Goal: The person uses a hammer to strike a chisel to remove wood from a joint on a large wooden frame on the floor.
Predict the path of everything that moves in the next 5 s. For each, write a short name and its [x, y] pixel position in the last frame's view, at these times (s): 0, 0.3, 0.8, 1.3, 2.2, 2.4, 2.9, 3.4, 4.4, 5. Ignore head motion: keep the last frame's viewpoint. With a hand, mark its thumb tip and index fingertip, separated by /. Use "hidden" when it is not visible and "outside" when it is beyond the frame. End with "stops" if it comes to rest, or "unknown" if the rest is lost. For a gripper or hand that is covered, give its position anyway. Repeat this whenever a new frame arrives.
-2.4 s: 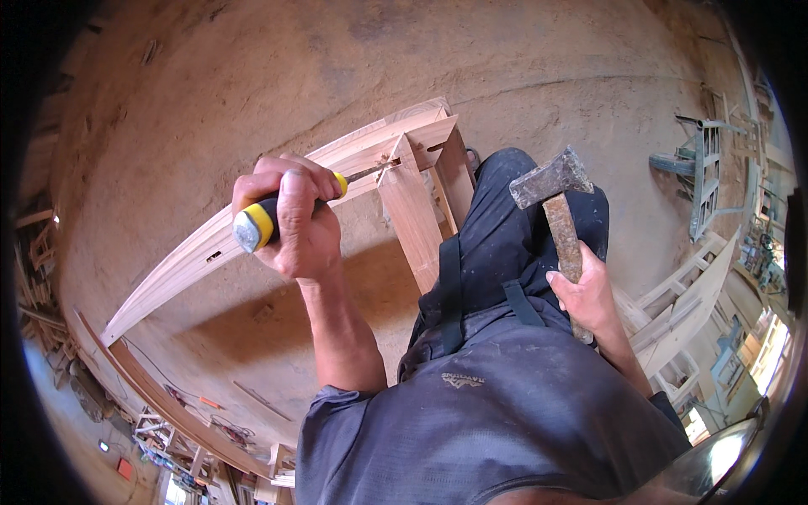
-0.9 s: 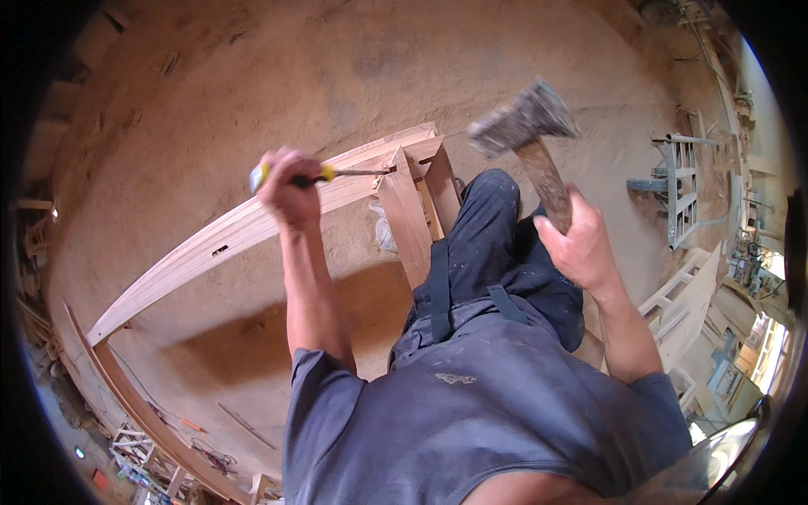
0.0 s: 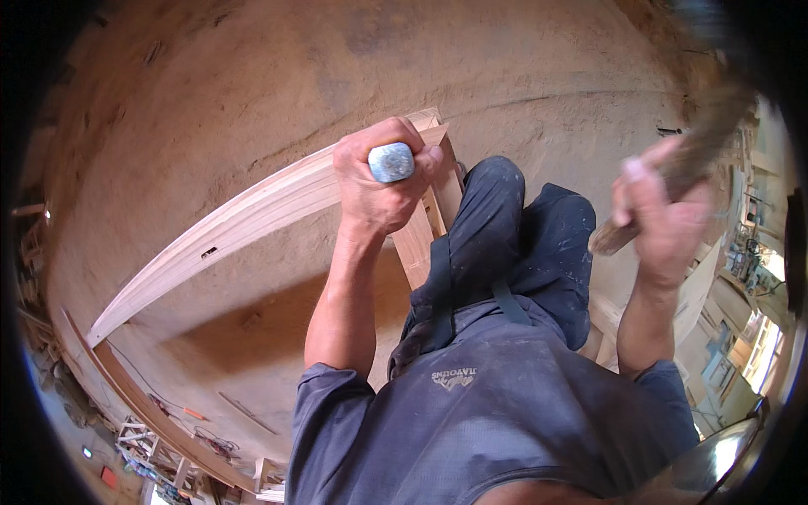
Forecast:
chisel with yellow and black handle: [391, 163] [415, 154] [415, 158] [322, 164] [313, 171] [321, 185] [429, 192] [421, 176] [431, 168] [269, 247]
hatchet-style hammer with wooden handle: [692, 151] [491, 207] [508, 167] [554, 186] [554, 212] [557, 215] [566, 211] [577, 225] [619, 208] [587, 236]
left hand: [433, 150]/[418, 162] [444, 145]/[427, 155] [446, 148]/[429, 156] [334, 152]/[326, 160] [323, 160]/[293, 155] [321, 159]/[315, 181] [478, 161]/[467, 188] [484, 173]/[464, 174] [467, 155]/[455, 160] [261, 229]/[256, 249]
right hand: [634, 164]/[638, 157] [553, 224]/[553, 204] [562, 217]/[577, 195] [553, 229]/[564, 220] [540, 255]/[549, 249] [541, 257]/[550, 252] [546, 255]/[555, 247] [553, 248]/[564, 235] [562, 246]/[579, 229] [560, 276]/[571, 270]

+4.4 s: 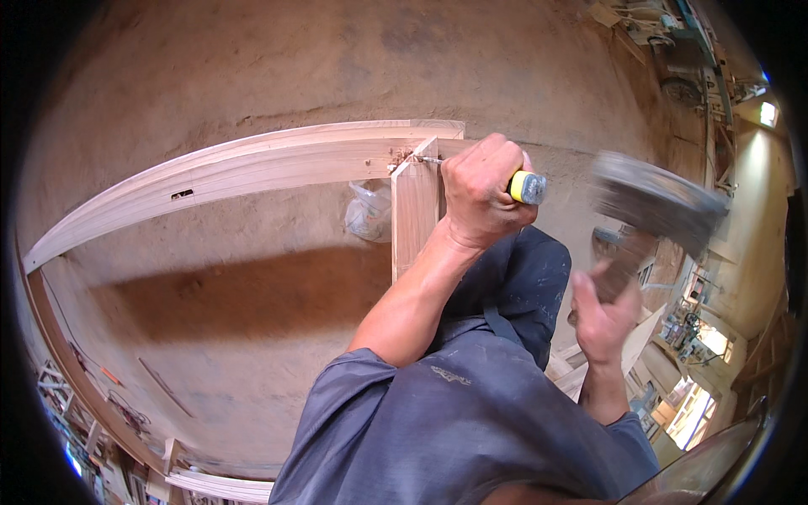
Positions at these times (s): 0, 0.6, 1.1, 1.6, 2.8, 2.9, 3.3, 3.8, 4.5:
chisel with yellow and black handle: [486, 175] [319, 196] [479, 181] [482, 179] [487, 170] [486, 168] [476, 174] [335, 192] [415, 142]
hatchet-style hammer with wooden handle: [631, 252] [577, 273] [583, 260] [604, 243] [700, 335] [602, 237] [695, 340] [592, 272] [577, 267]
left hand: [520, 174]/[516, 175] [316, 170]/[302, 192] [518, 167]/[506, 185] [531, 168]/[514, 186] [520, 162]/[512, 166] [517, 162]/[509, 167] [504, 150]/[494, 168] [336, 188]/[311, 156] [424, 135]/[424, 120]
right hand: [578, 274]/[595, 263] [547, 304]/[557, 301] [552, 295]/[563, 293] [567, 278]/[579, 279] [643, 293]/[657, 287] [579, 278]/[593, 263] [615, 293]/[631, 289] [556, 297]/[567, 299] [546, 297]/[555, 296]

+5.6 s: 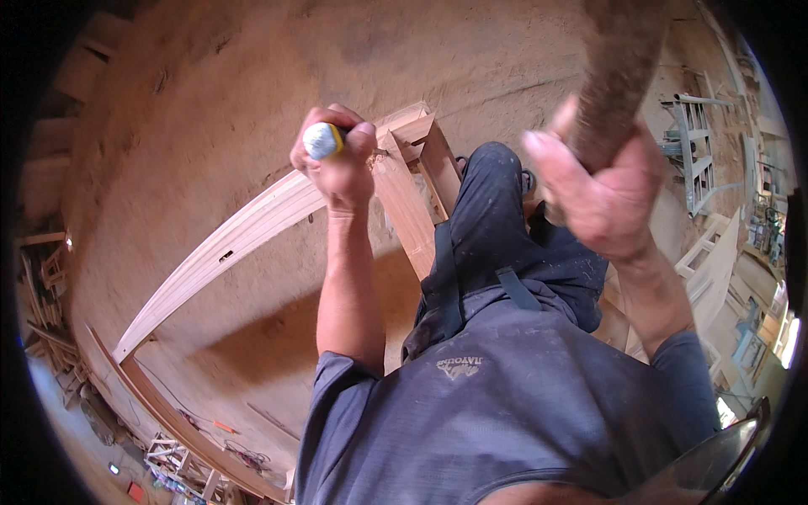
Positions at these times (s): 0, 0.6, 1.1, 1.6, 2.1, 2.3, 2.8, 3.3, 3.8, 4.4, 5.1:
chisel with yellow and black handle: [338, 144] [368, 157] [341, 169] [282, 172] [320, 157] [328, 159] [353, 145] [388, 146] [333, 176] [278, 173] [308, 139]
hatchet-style hammer with wooden handle: [612, 88] [421, 150] [521, 160] [552, 209] [536, 201] [535, 203] [443, 153] [458, 138] [484, 150] [566, 218] [551, 214]
left hand: [360, 127]/[354, 126] [396, 135]/[382, 137] [343, 168]/[334, 174] [241, 176]/[247, 174] [320, 132]/[313, 148] [338, 130]/[332, 147] [397, 120]/[388, 129] [411, 114]/[401, 136] [357, 150]/[354, 163] [239, 167]/[218, 144] [273, 113]/[276, 119]
right hand: [531, 152]/[547, 135] [506, 179]/[508, 153] [542, 208]/[550, 188] [546, 242]/[551, 231] [536, 239]/[543, 224] [534, 241]/[541, 225] [502, 174]/[512, 160] [512, 177]/[518, 157] [521, 198]/[533, 182] [555, 253]/[563, 249] [544, 250]/[550, 242]

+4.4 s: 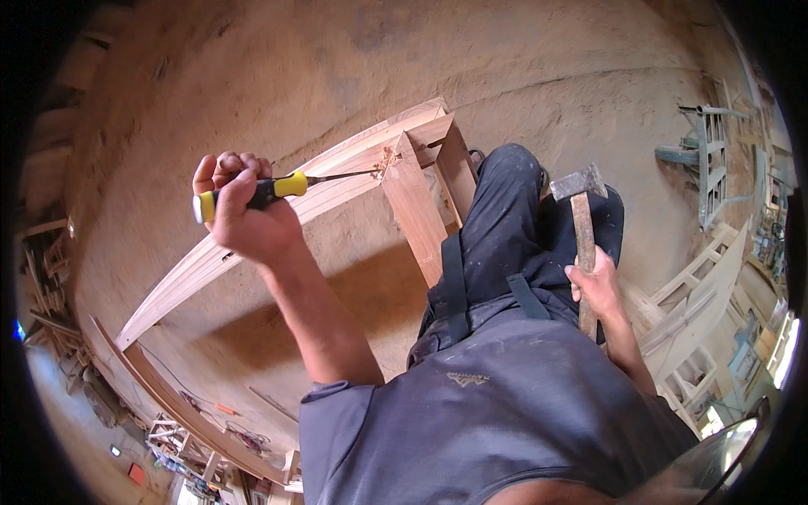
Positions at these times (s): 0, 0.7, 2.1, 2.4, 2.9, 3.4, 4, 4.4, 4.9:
chisel with yellow and black handle: [284, 187] [318, 151] [390, 141] [388, 137] [315, 196] [382, 239] [413, 245] [412, 242] [418, 237]
hatchet-style hammer with wooden handle: [583, 234] [570, 229] hidden [526, 63] [585, 178] [581, 163] [607, 156] [605, 167] [590, 147]
short wooden rail with pointed notched end: [417, 217] [417, 217] [417, 217] [417, 217] [417, 217] [406, 214] [434, 223] [425, 221] [432, 210]
left hand: [240, 182]/[215, 154] [277, 119]/[280, 126] [416, 122]/[403, 139] [418, 120]/[404, 131] [272, 188]/[273, 201] [413, 238]/[392, 240] [433, 232]/[412, 240] [428, 230]/[414, 242] [447, 230]/[426, 239]

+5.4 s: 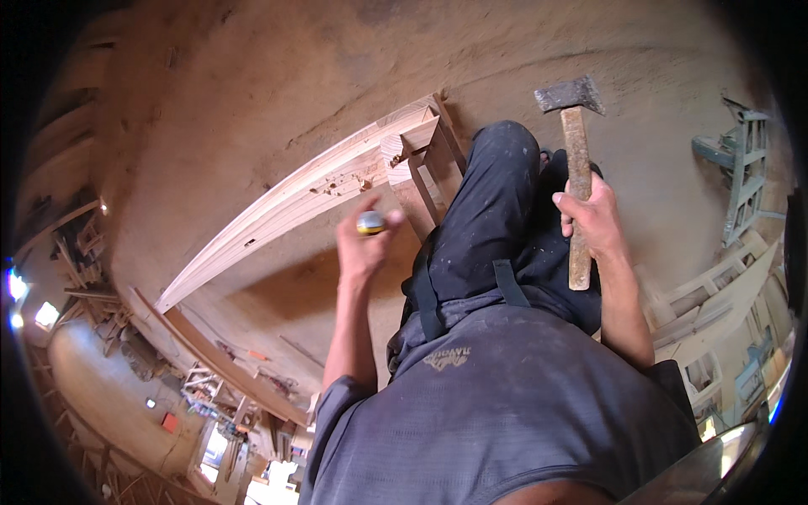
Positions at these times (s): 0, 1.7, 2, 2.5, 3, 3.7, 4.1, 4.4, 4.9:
chisel with yellow and black handle: [371, 223] [454, 210] [438, 213] [426, 208] [397, 214] [387, 200] [382, 205] [378, 208] [435, 183]
hatchet-style hammer with wooden handle: [577, 162] [621, 209] [608, 212] [595, 214] [532, 258] [606, 450] [409, 229] [557, 203] [587, 226]
left hand: [398, 217]/[377, 204] [486, 230]/[492, 201] [503, 212]/[467, 217] [479, 192]/[444, 211] [439, 176]/[417, 204] [427, 189]/[399, 192] [410, 184]/[401, 165] [411, 165]/[396, 188] [461, 161]/[444, 173]
right hand: [560, 190]/[565, 184] [566, 232]/[576, 230] [556, 240]/[566, 236] [543, 247]/[556, 240] [530, 270]/[535, 267] [465, 332]/[471, 347] [480, 254]/[485, 243] [541, 248]/[559, 229] [569, 252]/[575, 240]

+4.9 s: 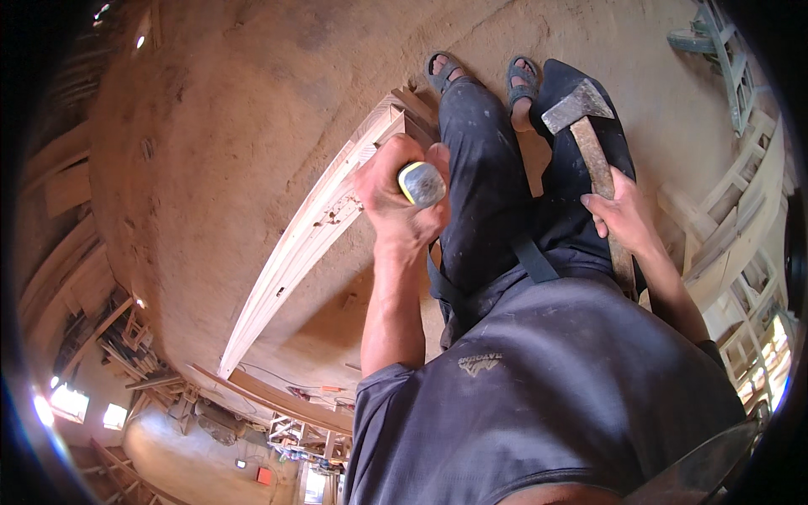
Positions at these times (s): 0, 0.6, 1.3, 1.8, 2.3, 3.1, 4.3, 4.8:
chisel with yellow and black handle: [417, 182] [280, 255] [320, 226] [381, 245] [379, 207] [389, 167] [366, 208] [255, 279]
hatchet-style hammer with wooden handle: [596, 164] [592, 158] [592, 165] [642, 187] hidden [579, 155] [525, 153] [592, 162]
left hand: [434, 149]/[421, 168] [249, 284]/[225, 274] [304, 210]/[305, 233] [403, 199]/[391, 222] [399, 178]/[393, 193] [398, 150]/[393, 164] [386, 173]/[379, 186] [250, 280]/[224, 277]
right hand: [587, 198]/[589, 183] [582, 188]/[591, 183] [583, 197]/[585, 181] [561, 232]/[573, 210] [639, 421]/[677, 421] [568, 198]/[572, 172] [518, 213]/[530, 205] [582, 204]/[581, 179]

